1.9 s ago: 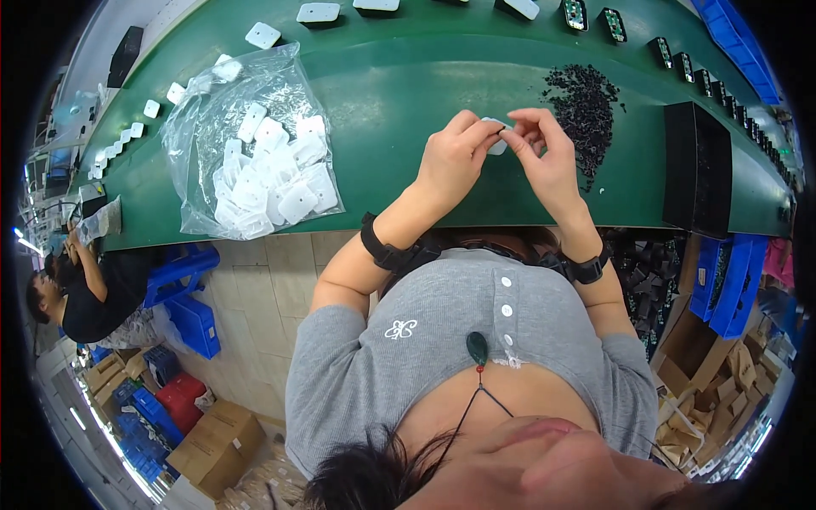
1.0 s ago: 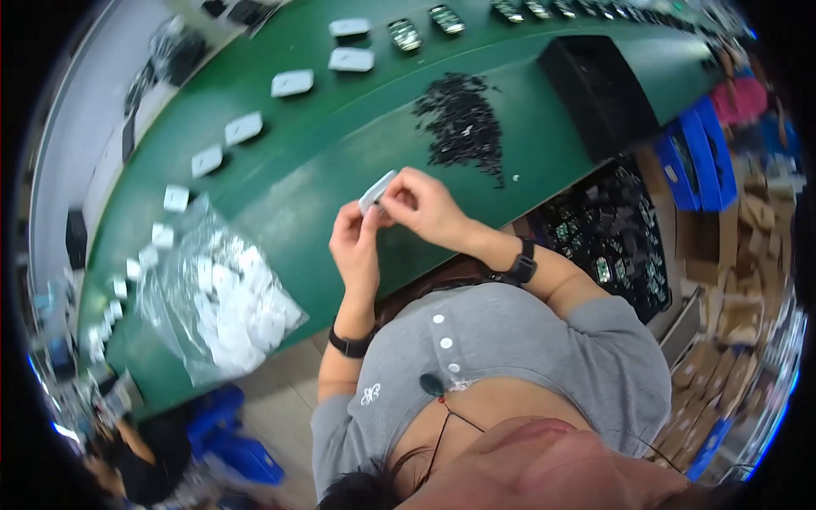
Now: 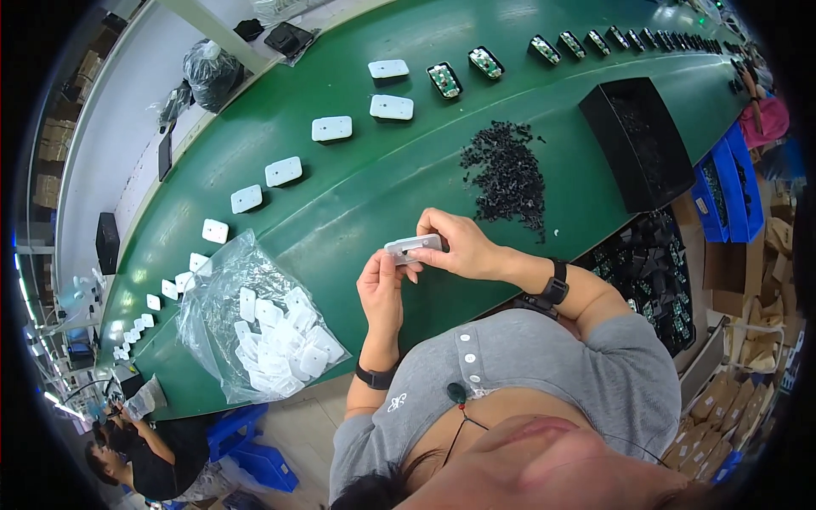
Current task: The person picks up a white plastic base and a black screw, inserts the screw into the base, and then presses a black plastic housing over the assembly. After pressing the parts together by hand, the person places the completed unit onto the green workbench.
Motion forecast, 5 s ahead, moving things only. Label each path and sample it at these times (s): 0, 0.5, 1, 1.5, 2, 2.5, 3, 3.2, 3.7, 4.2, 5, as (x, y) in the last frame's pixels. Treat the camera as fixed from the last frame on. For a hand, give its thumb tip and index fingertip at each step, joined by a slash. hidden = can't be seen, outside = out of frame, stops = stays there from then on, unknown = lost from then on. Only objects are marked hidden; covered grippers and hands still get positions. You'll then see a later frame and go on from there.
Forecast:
white plastic base: (413, 249) (400, 261) (397, 240) (388, 269) (391, 250) (394, 229) (431, 85) (430, 90) (413, 99) stops
white plastic base: hidden hidden hidden hidden hidden hidden hidden (245, 297) (241, 312) (410, 262) (431, 257)
black plastic housing: (444, 80) (447, 81) (454, 246) (400, 254) (395, 254) (374, 228) (442, 88) (433, 102) (412, 111) stops
small black screw: hidden hidden hidden hidden hidden hidden hidden hidden hidden (456, 183) (431, 253)
left hand: (392, 252)/(401, 249) (381, 238)/(378, 235) (413, 257)/(386, 233) (381, 272)/(383, 243) (399, 274)/(388, 246) (391, 247)/(381, 240) (260, 290)/(239, 303) (251, 293)/(236, 301) (238, 314)/(238, 315) (396, 265)/(399, 254) (427, 259)/(423, 249)
right hand: (416, 256)/(426, 234) (429, 89)/(444, 66) (470, 250)/(460, 225) (425, 247)/(403, 232) (422, 246)/(397, 238) (400, 218)/(390, 185) (430, 77)/(425, 66) (428, 89)/(421, 80) (472, 164)/(470, 154) (459, 183)/(460, 177) (439, 252)/(439, 248)

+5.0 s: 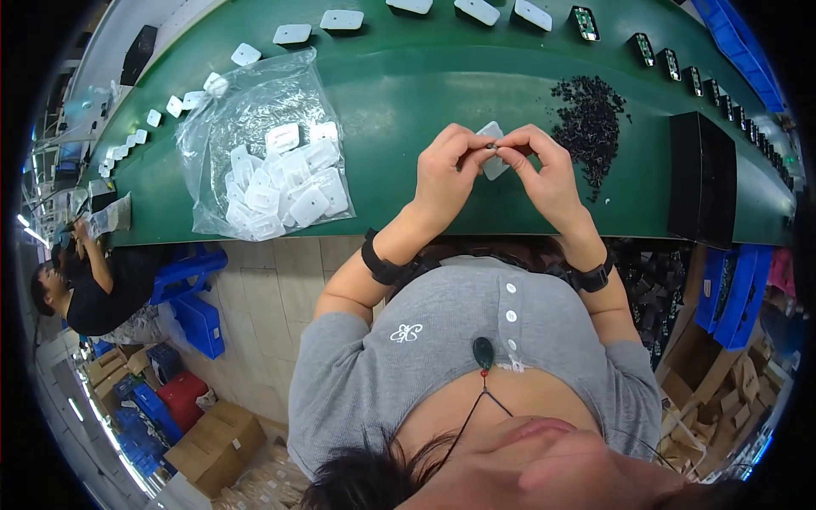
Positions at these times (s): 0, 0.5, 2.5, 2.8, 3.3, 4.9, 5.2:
white plastic base: (492, 149) (493, 148) (463, 130) (456, 141) hidden (560, 30) (560, 30)
white plastic base: hidden hidden hidden hidden hidden (286, 144) (379, 134)
black plastic housing: (584, 23) (584, 23) (518, 172) (489, 149) (458, 141) (548, 30) (548, 30)
small black screw: (493, 145) (490, 150) (464, 132) hidden hidden hidden hidden
left hand: (487, 149)/(488, 138) (482, 159)/(485, 145) (449, 147)/(451, 116) (434, 147)/(450, 118) (427, 160)/(447, 133) (287, 141)/(266, 136) (374, 135)/(361, 123)
right hand: (503, 148)/(503, 145) (500, 155)/(507, 154) (524, 187)/(522, 151) (506, 164)/(496, 137) (477, 155)/(461, 132) (590, 65)/(593, 52) (557, 137)/(563, 129)

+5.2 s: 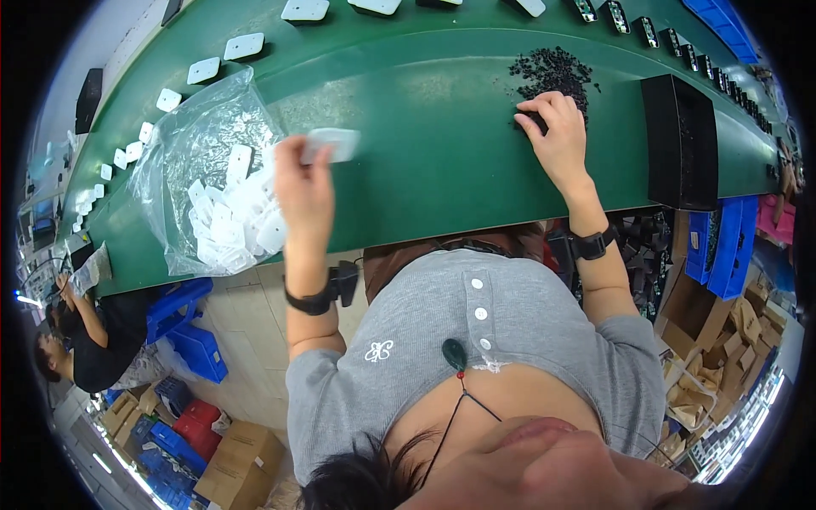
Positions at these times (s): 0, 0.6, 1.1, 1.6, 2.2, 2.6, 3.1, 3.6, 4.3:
white plastic base: (329, 145) (475, 150) (460, 163) (447, 170) (454, 137) (452, 137) (457, 147) (406, 157) (433, 148)
black plastic housing: (583, 8) (583, 8) (583, 8) (583, 8) (583, 8) (583, 8) (583, 8) outside (477, 156)
small black screw: hidden (481, 129) (463, 138) (445, 147) (447, 147) (444, 146) (422, 147) (402, 149) (429, 149)
left hand: (324, 147)/(309, 137) (462, 139)/(469, 124) (450, 142)/(457, 129) (442, 150)/(441, 142) (436, 150)/(437, 141) (441, 151)/(440, 151) (438, 150)/(440, 150) (393, 131)/(394, 129) (409, 161)/(423, 134)
right hand: (521, 116)/(526, 106) (488, 124)/(484, 121) (461, 133)/(467, 141) (455, 161)/(456, 144) (458, 151)/(466, 151) (453, 147)/(463, 150) (453, 156)/(465, 146) outside (498, 172)/(491, 141)

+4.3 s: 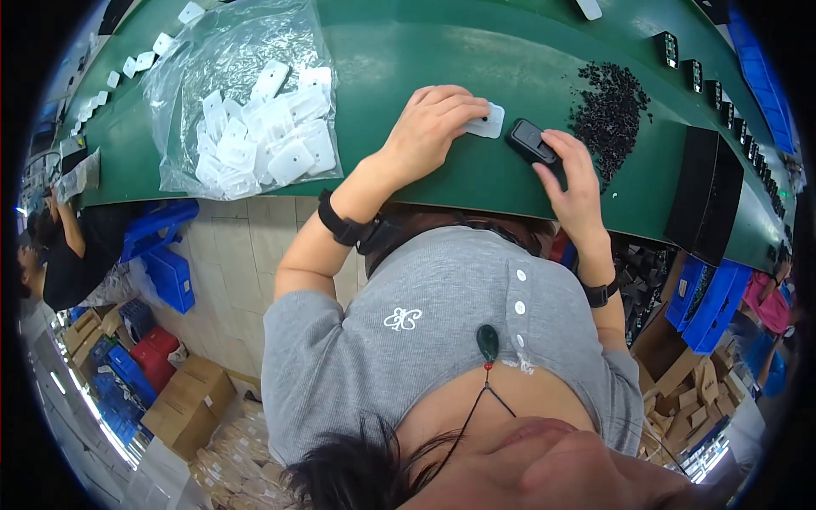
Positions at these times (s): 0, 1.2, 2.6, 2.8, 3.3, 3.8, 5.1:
white plastic base: (483, 120) (494, 98) (604, 9) stops
white plastic base: hidden hidden (372, 78) (451, 104) (533, 139) (519, 135) (515, 126)
black plastic housing: (532, 142) (490, 82) (585, 10) stops
small black screw: hidden hidden hidden (646, 116) (541, 137) (527, 133) hidden
left hand: (459, 125)/(484, 102) (472, 110)/(462, 87) (350, 76)/(353, 64) (425, 99)/(444, 89) (532, 141)/(536, 128) (509, 136)/(519, 117) (500, 119)/(501, 120)
right hand: (543, 164)/(548, 132) (496, 98)/(505, 64) (645, 115)/(652, 109) (647, 116)/(652, 116) (549, 141)/(557, 129) (533, 140)/(539, 138) (510, 131)/(524, 120)

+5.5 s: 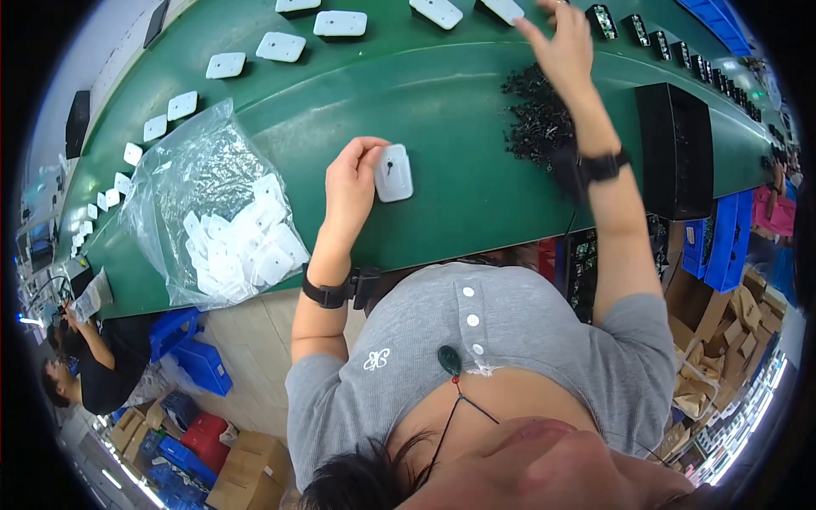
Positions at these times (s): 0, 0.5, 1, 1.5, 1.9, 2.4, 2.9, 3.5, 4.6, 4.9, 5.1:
white plastic base: (393, 172) (396, 171) (425, 184) (431, 171) (436, 160) (442, 146) (600, 5) (547, 8) hidden hidden hidden
white plastic base: hidden hidden hidden hidden hidden hidden hidden hidden (516, 162) (536, 150) (534, 150)
black plastic housing: (545, 46) (486, 125) (471, 183) (427, 184) (433, 181) (420, 136) (588, 17) (536, 11) hidden hidden hidden
small black screw: (389, 166) (395, 166) (431, 182) hidden hidden hidden hidden hidden hidden hidden hidden
left hand: (378, 149)/(383, 144) (402, 189)/(387, 152) (402, 190)/(410, 159) (387, 196)/(412, 169) (399, 205)/(414, 173) (431, 170)/(419, 155) (199, 199)/(179, 221) (177, 214)/(175, 222) (507, 159)/(512, 149) (526, 145)/(532, 139) (524, 146)/(531, 137)
right hand: (518, 26)/(541, 2) (494, 131)/(492, 95) (485, 196)/(479, 169) (442, 194)/(426, 173) (450, 194)/(427, 176) (444, 159)/(444, 117) (597, 2)/outside (560, 12)/outside (577, 111)/(573, 112) (577, 119)/(577, 115) (573, 125)/(578, 117)

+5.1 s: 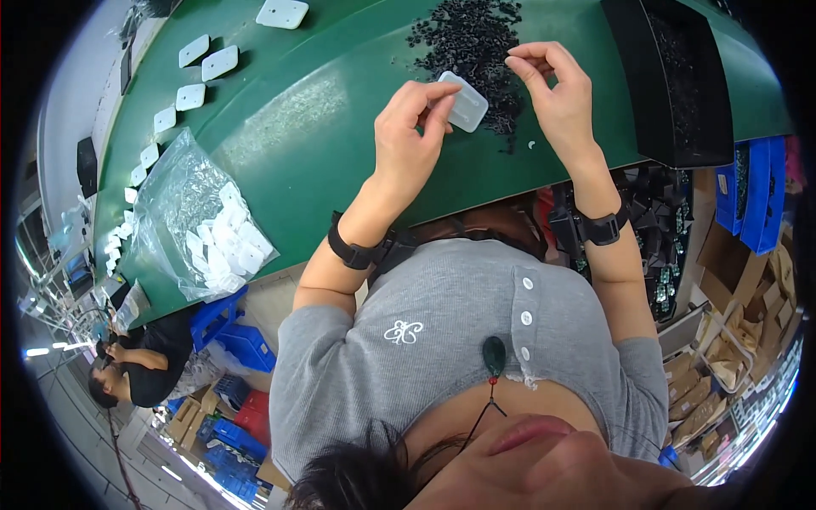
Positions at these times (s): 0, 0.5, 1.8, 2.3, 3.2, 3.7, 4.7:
white plastic base: (462, 102) (364, 138) (369, 118) (369, 130) (339, 124) (347, 121) hidden
black plastic housing: outside outside outside outside outside (474, 7) (417, 114)
small black screw: (509, 54) (368, 137) (365, 124) (354, 122) (338, 118) (351, 118) hidden
left hand: (448, 100)/(455, 88) (361, 146)/(360, 137) (362, 133)/(364, 124) (358, 137)/(360, 138) (348, 132)/(314, 110) (352, 142)/(324, 108) (336, 158)/(344, 125)
right hand: (511, 61)/(516, 51) (364, 126)/(373, 109) (375, 128)/(381, 122) (372, 123)/(386, 109) outside (421, 15)/outside (392, 136)/(355, 116)

